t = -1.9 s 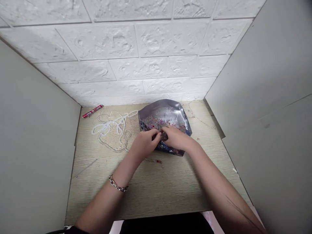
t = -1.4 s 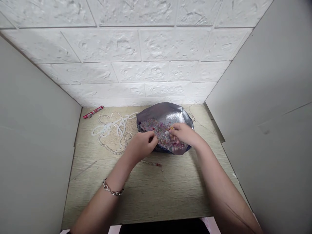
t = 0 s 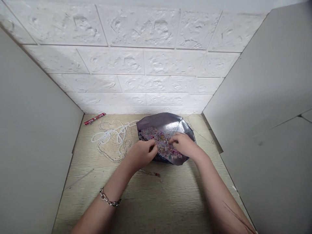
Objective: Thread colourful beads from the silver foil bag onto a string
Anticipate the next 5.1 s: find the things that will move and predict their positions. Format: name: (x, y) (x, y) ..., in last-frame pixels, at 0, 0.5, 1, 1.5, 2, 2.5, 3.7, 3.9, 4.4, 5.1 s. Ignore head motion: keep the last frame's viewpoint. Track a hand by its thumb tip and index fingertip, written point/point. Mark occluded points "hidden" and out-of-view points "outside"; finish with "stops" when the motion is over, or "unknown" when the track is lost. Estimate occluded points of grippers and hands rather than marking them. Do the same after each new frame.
left hand: (156, 147)/(152, 154) (158, 147)/(153, 154) (160, 142)/(159, 147) (162, 142)/(162, 146) (162, 142)/(161, 150) (162, 143)/(163, 150) (163, 144)/(161, 154) stops
right hand: (175, 143)/(168, 145) (170, 145)/(168, 146) (174, 132)/(175, 138) (168, 140)/(167, 138) (165, 142)/(163, 141) (166, 141)/(163, 140) (166, 142)/(163, 141) (166, 141)/(163, 141) (166, 142)/(162, 141) (164, 144)/(160, 142)

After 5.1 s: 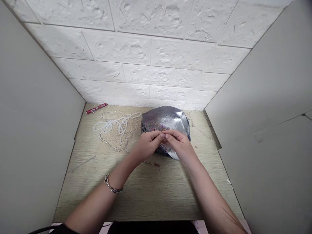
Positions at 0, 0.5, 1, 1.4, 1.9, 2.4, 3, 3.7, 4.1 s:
right hand: (166, 135)/(162, 133) (167, 136)/(161, 133) (169, 136)/(165, 137) (177, 131)/(171, 132) (168, 136)/(165, 135) (168, 137)/(164, 136) (169, 137)/(164, 139) stops

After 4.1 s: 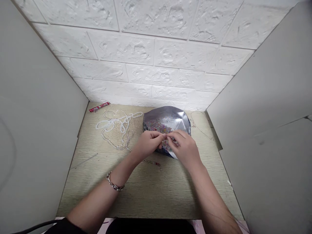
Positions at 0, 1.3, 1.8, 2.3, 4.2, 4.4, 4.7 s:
string with colourful beads: (149, 161) hidden hidden (159, 166) (159, 163) stops
left hand: (166, 135)/(161, 148) (166, 153)/(168, 157) (159, 160)/(169, 167) (164, 150)/(177, 149) (166, 136)/(162, 125) (165, 134)/(164, 127) (164, 133)/(160, 122)

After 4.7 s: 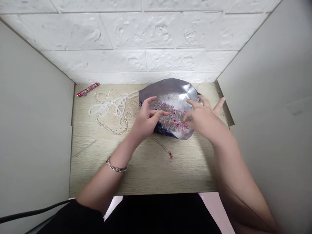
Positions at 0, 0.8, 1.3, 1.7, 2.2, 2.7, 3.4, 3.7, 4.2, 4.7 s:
left hand: (163, 112)/(158, 99) (165, 110)/(166, 113) (155, 113)/(153, 114) (163, 110)/(161, 114) (166, 112)/(164, 116) (161, 116)/(160, 121) (170, 116)/(167, 122) (171, 116)/(171, 120) (171, 116)/(174, 119) (171, 117)/(174, 120)
right hand: (185, 120)/(185, 123) (183, 122)/(179, 125) (187, 119)/(181, 119) (192, 104)/(187, 107) (218, 92)/(207, 100) (233, 92)/(227, 96) (173, 117)/(170, 113) (174, 117)/(170, 112) (175, 120)/(169, 114) (175, 119)/(168, 115)

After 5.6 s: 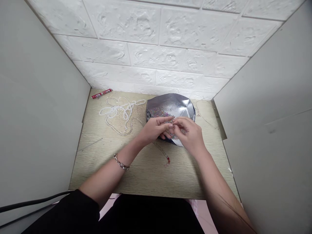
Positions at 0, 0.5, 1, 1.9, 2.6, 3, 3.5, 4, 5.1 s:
left hand: (174, 125)/(175, 118) (173, 125)/(174, 116) (176, 129)/(176, 122) (173, 126)/(171, 129) (172, 124)/(173, 125) stops
right hand: (177, 126)/(173, 125) (177, 125)/(173, 123) (174, 128)/(173, 129) (178, 124)/(175, 119) (178, 123)/(176, 118) (178, 124)/(175, 119) (176, 125)/(173, 120) stops

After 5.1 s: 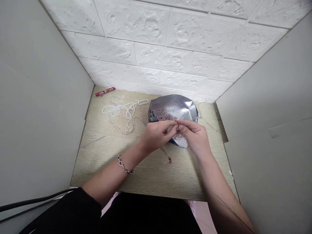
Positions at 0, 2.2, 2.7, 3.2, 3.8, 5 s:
left hand: (175, 127)/(177, 127) (176, 160)/(177, 161) (170, 162)/(172, 163) (172, 135)/(183, 136) (168, 114)/(168, 121) (149, 103)/(151, 106)

